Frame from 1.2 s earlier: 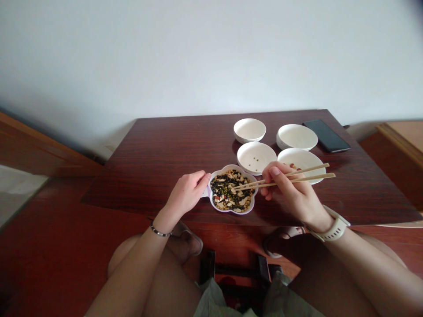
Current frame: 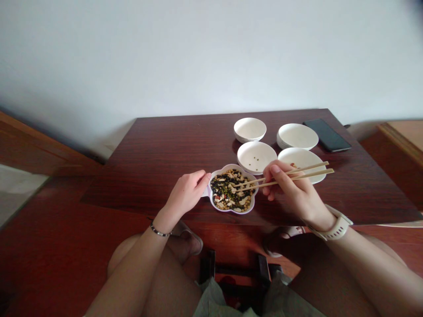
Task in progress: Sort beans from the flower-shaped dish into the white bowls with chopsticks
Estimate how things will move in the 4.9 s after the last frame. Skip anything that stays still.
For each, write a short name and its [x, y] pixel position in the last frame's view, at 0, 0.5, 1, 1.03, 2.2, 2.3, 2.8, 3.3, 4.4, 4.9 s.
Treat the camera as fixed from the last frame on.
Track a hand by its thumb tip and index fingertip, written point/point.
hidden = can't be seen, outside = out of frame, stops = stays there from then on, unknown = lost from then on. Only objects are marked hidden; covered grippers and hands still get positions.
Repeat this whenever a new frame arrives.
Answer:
pair of wooden chopsticks: [283, 178] [283, 177] [288, 175] [290, 174] [377, 137] [367, 141] [299, 171] [289, 175] [317, 159] [371, 135]
small dark bean: hidden hidden hidden hidden hidden hidden hidden hidden [253, 170] [301, 131]
left hand: [210, 176]/[200, 189] [210, 176]/[200, 189] [211, 176]/[201, 189] [211, 176]/[200, 189] [215, 180]/[206, 191] stops
right hand: [271, 168]/[267, 184] [272, 167]/[267, 183] [279, 163]/[274, 179] [282, 161]/[276, 177] [388, 119]/[364, 132] [373, 123]/[353, 138] [291, 158]/[281, 175] [279, 166]/[273, 181] [318, 139]/[312, 159] [385, 123]/[370, 131]

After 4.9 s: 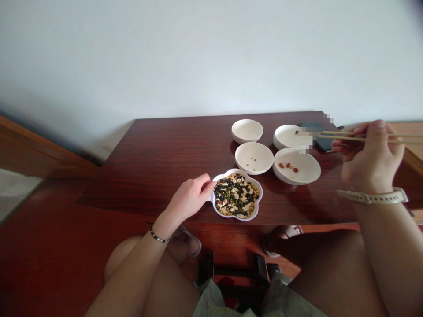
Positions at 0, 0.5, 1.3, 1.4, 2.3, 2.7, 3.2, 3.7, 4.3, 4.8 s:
pair of wooden chopsticks: [360, 137] [359, 137] [283, 176] [278, 177] [271, 182] stops
right hand: [373, 127]/[359, 134] [369, 127]/[353, 134] [275, 164]/[269, 178] [271, 166]/[266, 181] [264, 172]/[258, 186] stops

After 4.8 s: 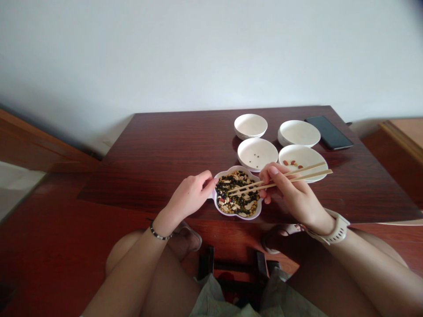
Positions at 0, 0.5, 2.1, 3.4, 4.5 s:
pair of wooden chopsticks: [279, 180] [300, 170] outside [306, 175] [303, 181]
right hand: [270, 169]/[265, 185] [294, 156]/[288, 174] outside [308, 160]/[292, 178] [302, 167]/[288, 186]

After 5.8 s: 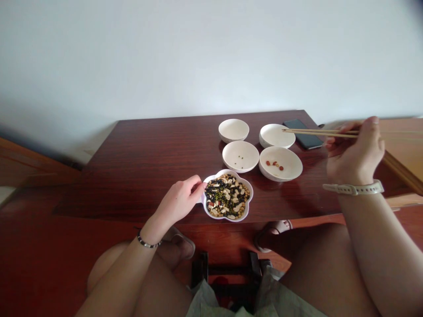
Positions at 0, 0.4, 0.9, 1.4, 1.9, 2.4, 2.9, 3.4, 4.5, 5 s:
pair of wooden chopsticks: [344, 133] [347, 134] [343, 138] [277, 170] [270, 175] [296, 161] [343, 135] [340, 136] [296, 167] [272, 179]
small dark bean: [283, 129] [277, 144] [277, 144] hidden hidden hidden hidden hidden hidden hidden
small dark bean: hidden hidden hidden hidden hidden [233, 166] [277, 130] hidden hidden hidden
right hand: [370, 121]/[352, 129] [360, 122]/[347, 129] [354, 123]/[341, 135] [274, 156]/[266, 175] [267, 161]/[262, 180] [300, 144]/[286, 164] [363, 122]/[343, 132] [354, 124]/[338, 132] [298, 151]/[281, 170] [265, 171]/[261, 189]

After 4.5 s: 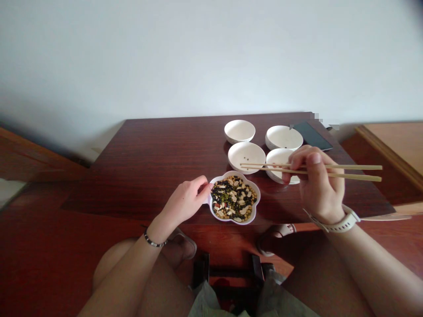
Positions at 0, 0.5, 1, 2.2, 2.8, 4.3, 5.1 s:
pair of wooden chopsticks: [311, 170] [284, 182] [282, 183] [279, 183] [276, 183] stops
right hand: [313, 153]/[293, 173] [277, 173]/[272, 192] [273, 175]/[269, 190] [272, 173]/[268, 190] [270, 174]/[265, 189] [270, 171]/[265, 187] [271, 170]/[265, 186]

